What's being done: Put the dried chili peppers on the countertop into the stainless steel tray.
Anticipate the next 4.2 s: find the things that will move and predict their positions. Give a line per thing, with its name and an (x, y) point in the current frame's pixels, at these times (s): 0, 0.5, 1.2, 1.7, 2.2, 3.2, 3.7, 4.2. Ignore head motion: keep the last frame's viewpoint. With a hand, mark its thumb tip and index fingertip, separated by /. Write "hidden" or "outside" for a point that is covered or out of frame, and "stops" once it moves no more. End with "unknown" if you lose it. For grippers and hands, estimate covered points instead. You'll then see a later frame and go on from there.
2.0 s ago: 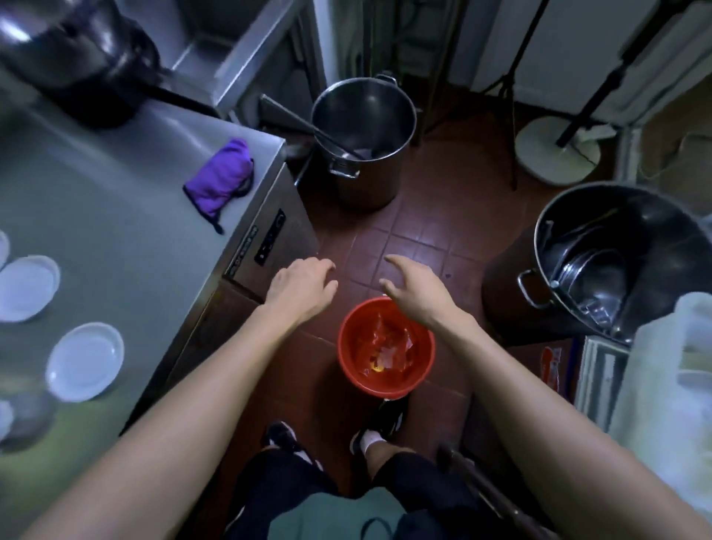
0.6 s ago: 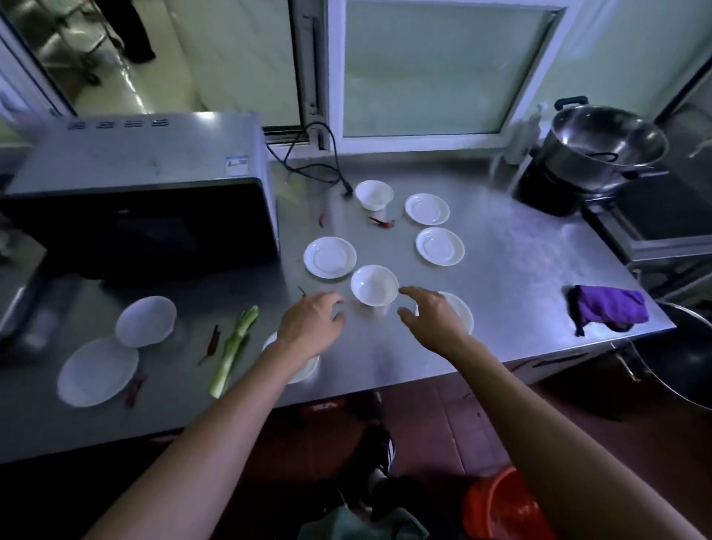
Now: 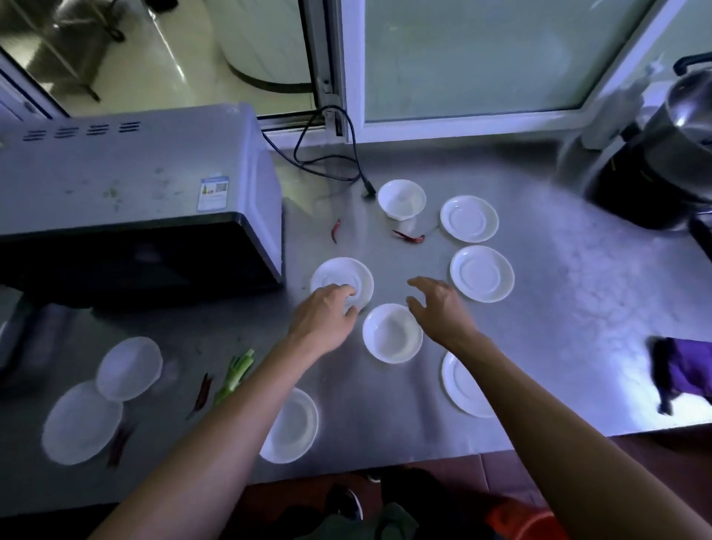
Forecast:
dried red chili pepper: (335, 230) (335, 230) (337, 225) (341, 231) (328, 261) (53, 475) outside outside
dried red chili pepper: (409, 237) (409, 237) (381, 246) (373, 249) (357, 252) (112, 424) outside outside
left hand: (352, 306)/(351, 296) (357, 268)/(354, 256) (336, 234)/(336, 229) (339, 225)/(336, 228) (325, 259)/(327, 258) (18, 510)/(36, 488) outside outside
right hand: (410, 300)/(411, 283) (418, 253)/(414, 244) (388, 242)/(389, 248) (384, 246)/(379, 247) (367, 249)/(366, 253) (138, 420)/(115, 427) outside outside

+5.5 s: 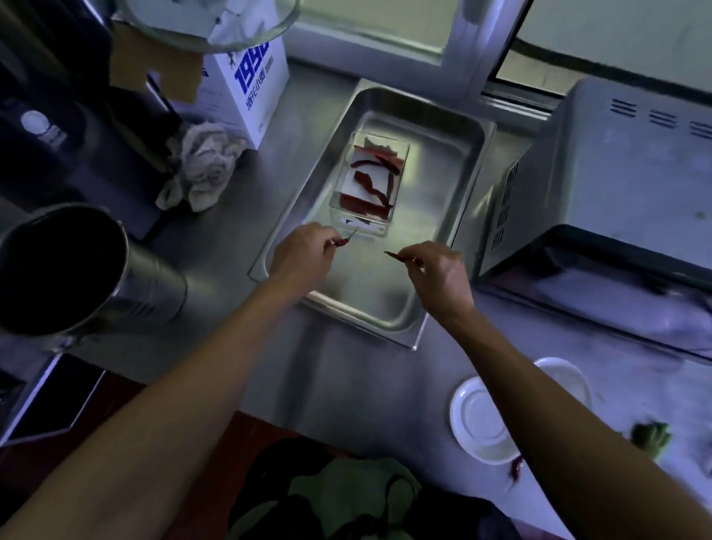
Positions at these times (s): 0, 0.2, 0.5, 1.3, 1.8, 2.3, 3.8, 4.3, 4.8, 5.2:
dried red chili pepper: (340, 242) (346, 210) (361, 180) hidden hidden hidden hidden hidden hidden hidden
dried red chili pepper: (396, 256) (389, 239) (390, 212) (369, 166) (352, 171) (349, 176) hidden hidden hidden hidden
clear plastic box of chilies: (370, 181) (370, 181) (370, 181) (370, 181) (370, 181) (370, 181) (379, 140) stops
left hand: (329, 243)/(339, 240) (334, 208)/(343, 204) (352, 180)/(364, 177) (337, 192)/(339, 187) (338, 214)/(336, 195) (339, 214)/(336, 199) (343, 167)/(346, 158) (377, 203)/(385, 184) (476, 348)/(487, 328) (588, 490)/(594, 472)
right hand: (415, 262)/(404, 256) (406, 245)/(396, 240) (403, 217)/(396, 211) (374, 165)/(371, 166) (358, 172)/(360, 178) (359, 178)/(362, 185) (378, 175)/(387, 158) (413, 230)/(424, 210) (508, 394)/(521, 374) outside

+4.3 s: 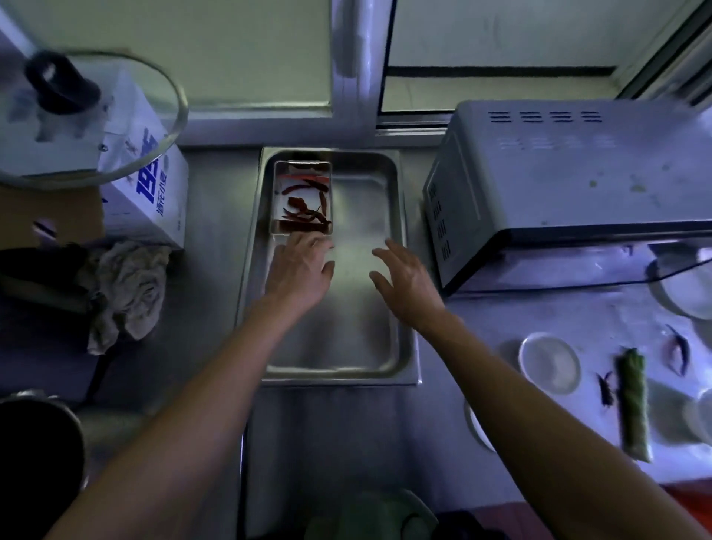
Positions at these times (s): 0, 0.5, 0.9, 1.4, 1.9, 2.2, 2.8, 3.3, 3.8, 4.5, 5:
dried red chili pepper: (605, 389) (605, 389) (605, 389) (605, 389) (606, 397) (596, 386) (586, 375) (593, 368) (611, 361) (466, 471) (364, 504)
dried red chili pepper: (681, 350) (681, 350) (681, 350) (681, 350) (681, 350) (681, 350) (679, 353) (660, 342) (652, 337) (512, 414) (428, 441)
left hand: (331, 263)/(330, 242) (477, 362)/(477, 339) (618, 445)/(614, 425) (656, 426)/(651, 415) (626, 384)/(618, 384) (621, 391)/(612, 387) (605, 378)/(600, 376) (612, 368)/(607, 371) (638, 365)/(634, 362) (490, 494)/(485, 489) (377, 537)/(375, 526)
right hand: (375, 276)/(376, 253) (520, 391)/(522, 366) (682, 496)/(684, 464) outside outside/(709, 385) (707, 388)/(695, 368) outside/(705, 348) (696, 355)/(691, 347) (697, 349)/(686, 344) (557, 431)/(538, 429) (466, 469)/(449, 466)

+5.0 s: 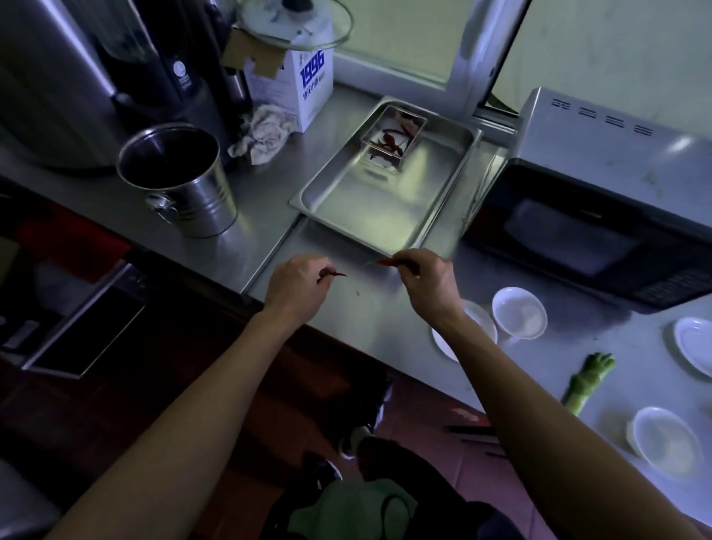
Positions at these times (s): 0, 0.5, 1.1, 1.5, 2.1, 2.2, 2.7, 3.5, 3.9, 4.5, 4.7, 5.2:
dried red chili pepper: (333, 274) (332, 212) (358, 167) (369, 133) (370, 130) (373, 131) (393, 126) hidden hidden hidden hidden hidden
dried red chili pepper: (392, 262) (387, 212) (403, 183) (408, 150) (398, 140) hidden hidden hidden hidden hidden hidden hidden
left hand: (331, 275)/(333, 273) (329, 215)/(333, 211) (355, 166)/(359, 166) (364, 133)/(372, 132) (368, 131)/(375, 129) (370, 132)/(377, 130) (388, 125)/(395, 123) (392, 165)/(395, 159) (415, 210)/(417, 203) (457, 305)/(466, 300) (457, 334)/(467, 329) (458, 347)/(465, 343)
right hand: (405, 267)/(396, 259) (401, 209)/(394, 201) (411, 173)/(409, 166) (408, 137)/(405, 130) (399, 126)/(395, 122) (403, 128)/(400, 123) (420, 140)/(419, 132) (419, 177)/(421, 167) (444, 231)/(445, 219) (496, 357)/(501, 349) (492, 387)/(500, 381) (488, 372)/(488, 374)

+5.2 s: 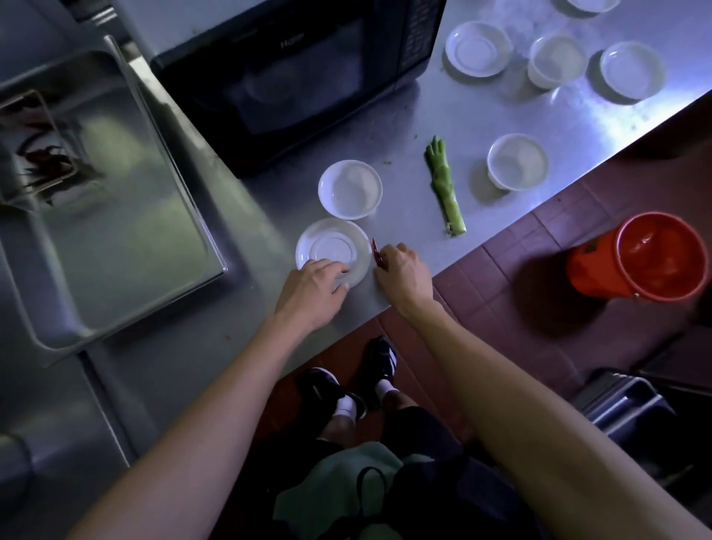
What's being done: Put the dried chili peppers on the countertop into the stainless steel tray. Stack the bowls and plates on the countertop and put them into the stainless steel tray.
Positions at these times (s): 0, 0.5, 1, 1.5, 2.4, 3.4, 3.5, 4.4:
dried red chili pepper: (378, 256) (394, 245) (361, 228) (242, 207) (17, 166) hidden hidden hidden
left hand: (344, 282)/(344, 267) (349, 276)/(347, 262) (328, 255)/(323, 239) (197, 247)/(195, 234) outside/(8, 201) (39, 222)/(50, 221) (65, 225)/(75, 224) (383, 258)/(385, 256)
right hand: (382, 265)/(384, 263) (400, 252)/(404, 253) (369, 234)/(372, 233) (261, 211)/(257, 207) (26, 167)/(23, 168) (60, 183)/(56, 171) (92, 196)/(89, 185) (454, 277)/(450, 257)

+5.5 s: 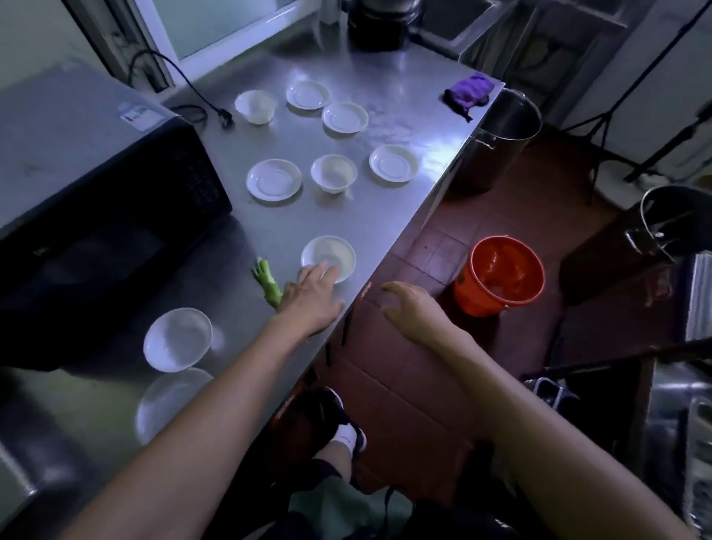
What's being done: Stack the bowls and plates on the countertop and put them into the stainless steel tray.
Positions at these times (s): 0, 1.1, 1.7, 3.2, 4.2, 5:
small white bowl: (328, 259) (328, 259) (306, 231) outside outside outside
small white bowl: (334, 174) (334, 174) (329, 177) (181, 471) outside outside
left hand: (342, 300)/(336, 265) (333, 250)/(313, 208) (334, 240)/(306, 203) outside outside outside
right hand: (387, 309)/(383, 288) (347, 197)/(339, 182) (327, 194)/(313, 163) (221, 514)/(132, 507) outside outside

